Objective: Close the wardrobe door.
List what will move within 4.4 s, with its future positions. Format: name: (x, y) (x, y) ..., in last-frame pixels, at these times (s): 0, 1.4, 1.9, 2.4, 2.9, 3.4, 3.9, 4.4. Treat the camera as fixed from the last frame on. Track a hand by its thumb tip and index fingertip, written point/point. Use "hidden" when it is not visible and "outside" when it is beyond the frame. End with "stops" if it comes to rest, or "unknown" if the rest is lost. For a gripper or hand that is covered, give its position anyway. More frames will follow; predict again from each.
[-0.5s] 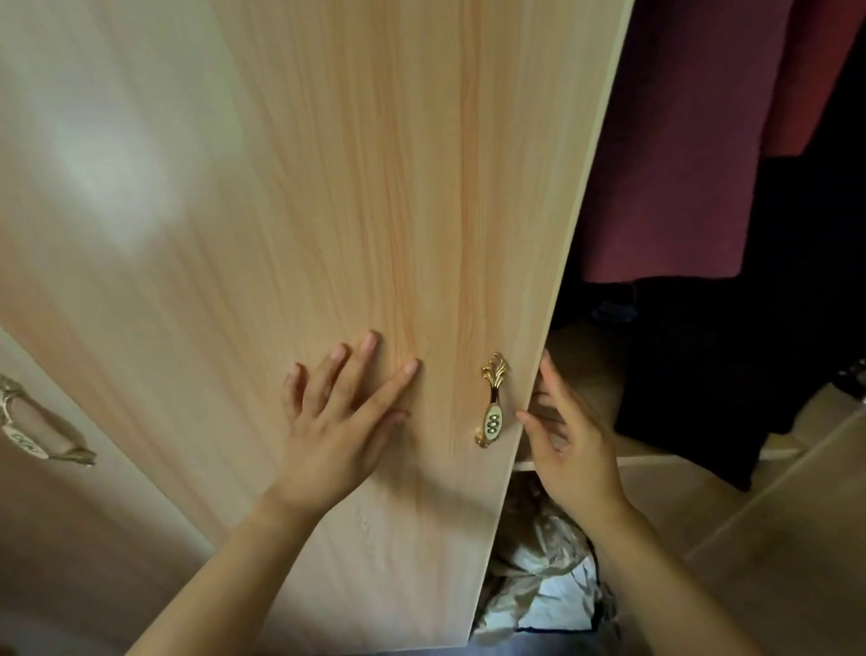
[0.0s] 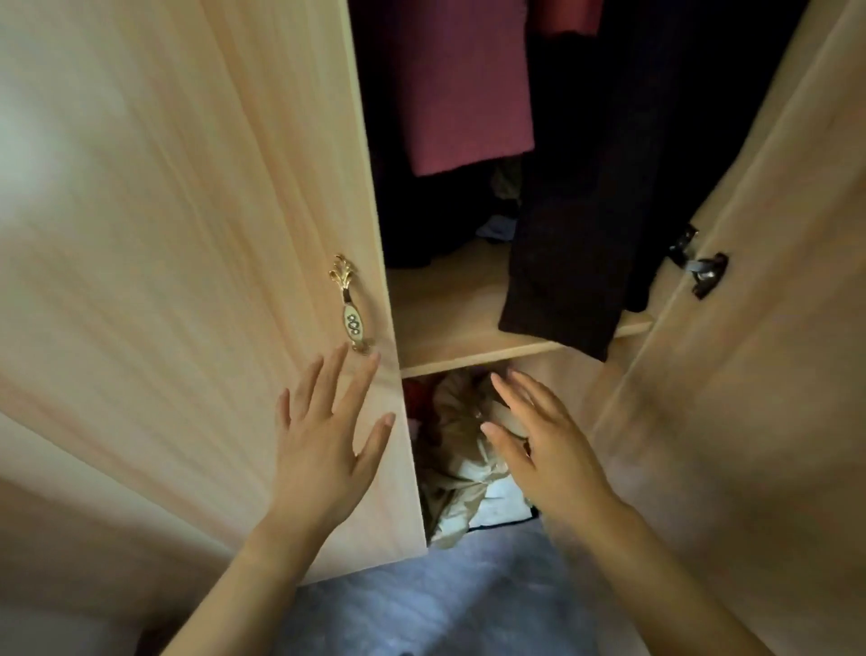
light wood wardrobe door with gold handle: (758, 392) outside (685, 310) (563, 232) (547, 198) (555, 184) (553, 175) (539, 188)
left hand: (387, 411)/(370, 352) outside/(864, 647) (563, 577)/(549, 532) (441, 453)/(443, 428) (407, 405)/(396, 380) (463, 346)/(396, 313) (467, 345)/(405, 312) (470, 397)/(385, 368)
right hand: (486, 423)/(490, 370) outside (636, 509)/(672, 442) (498, 378)/(506, 308) (480, 333)/(478, 279) (473, 297)/(468, 248) (483, 284)/(464, 248) (476, 330)/(459, 282)

